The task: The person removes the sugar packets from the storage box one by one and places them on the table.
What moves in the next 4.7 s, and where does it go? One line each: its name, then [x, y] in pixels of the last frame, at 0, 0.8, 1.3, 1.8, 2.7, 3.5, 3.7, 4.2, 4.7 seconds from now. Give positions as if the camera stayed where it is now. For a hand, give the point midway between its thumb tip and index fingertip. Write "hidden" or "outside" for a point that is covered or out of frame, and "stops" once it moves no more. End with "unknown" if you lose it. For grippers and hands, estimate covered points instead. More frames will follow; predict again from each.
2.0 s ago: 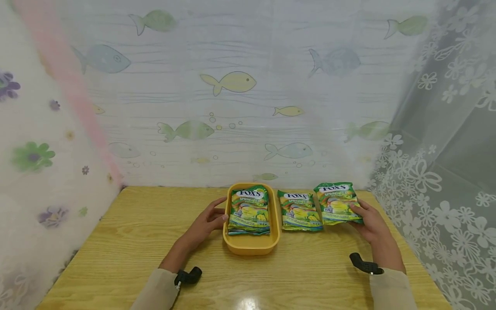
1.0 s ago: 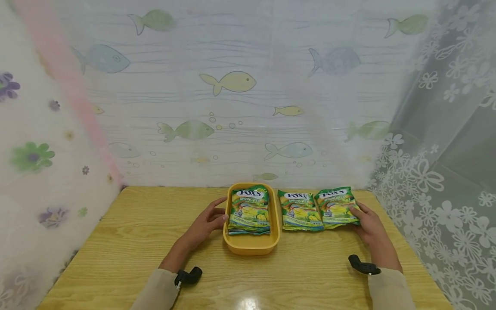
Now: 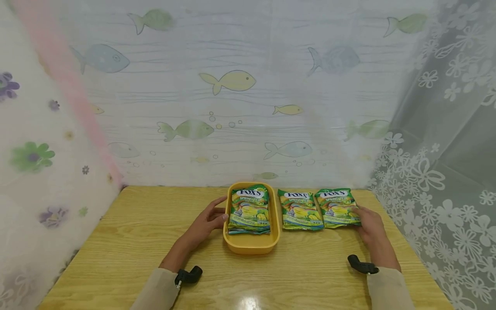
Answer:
right hand: [353, 204] [359, 199] [352, 191] [340, 186] [318, 183] [292, 185] [288, 185] [272, 190] [261, 194]

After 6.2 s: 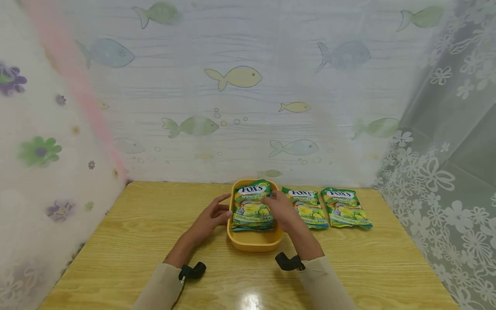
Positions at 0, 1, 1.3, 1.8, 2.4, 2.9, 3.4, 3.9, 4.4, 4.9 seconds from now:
green Fox's candy packet: [253, 204] [252, 203] [252, 203] [252, 203] [252, 202] [256, 200] [262, 198] [268, 196] [276, 198] [281, 203]
right hand: [267, 195] [260, 195] [260, 196] [261, 199] [262, 198] [266, 198] [274, 198] [281, 197] [291, 200] [288, 204]

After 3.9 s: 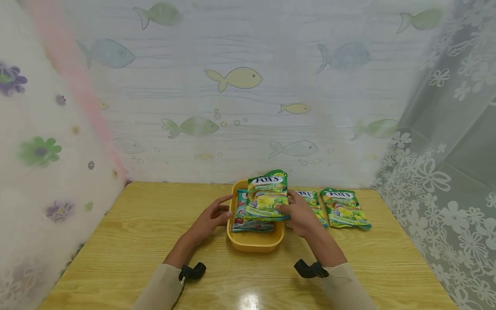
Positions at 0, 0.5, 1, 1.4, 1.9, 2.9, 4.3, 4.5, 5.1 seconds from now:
green Fox's candy packet: [267, 196] [276, 198] [281, 204] [285, 207] [292, 213] [307, 225] [313, 244] [313, 246] [312, 250]
right hand: [280, 198] [290, 200] [288, 204] [292, 207] [297, 209] [314, 220] [317, 236] [317, 238] [315, 241]

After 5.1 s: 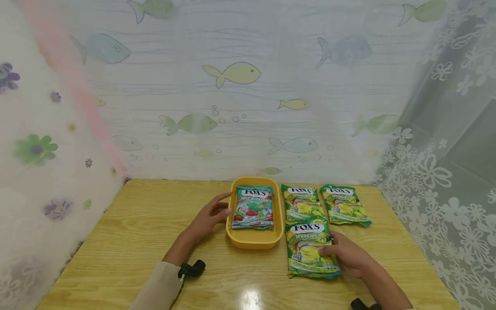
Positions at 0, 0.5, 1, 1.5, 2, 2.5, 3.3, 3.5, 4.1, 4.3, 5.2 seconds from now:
right hand: [314, 239] [317, 241] [324, 252] [329, 242] [321, 230] [312, 223] [291, 209] [286, 207] [271, 201] [267, 201] [255, 200]

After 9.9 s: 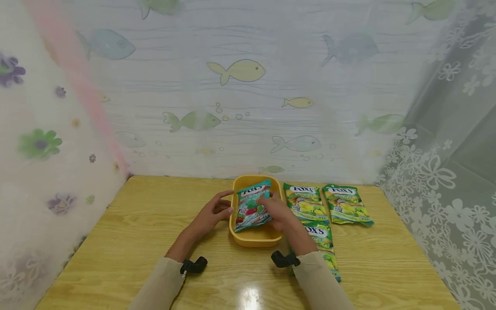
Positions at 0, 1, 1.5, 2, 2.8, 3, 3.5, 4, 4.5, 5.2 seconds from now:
teal Fox's candy packet: [253, 205] [253, 205] [255, 201] [259, 197] [266, 200] [267, 201] [275, 205] [282, 207] [293, 209] [304, 212]
right hand: [259, 196] [258, 196] [262, 192] [268, 191] [274, 190] [276, 189] [288, 191] [297, 193] [307, 196] [318, 198]

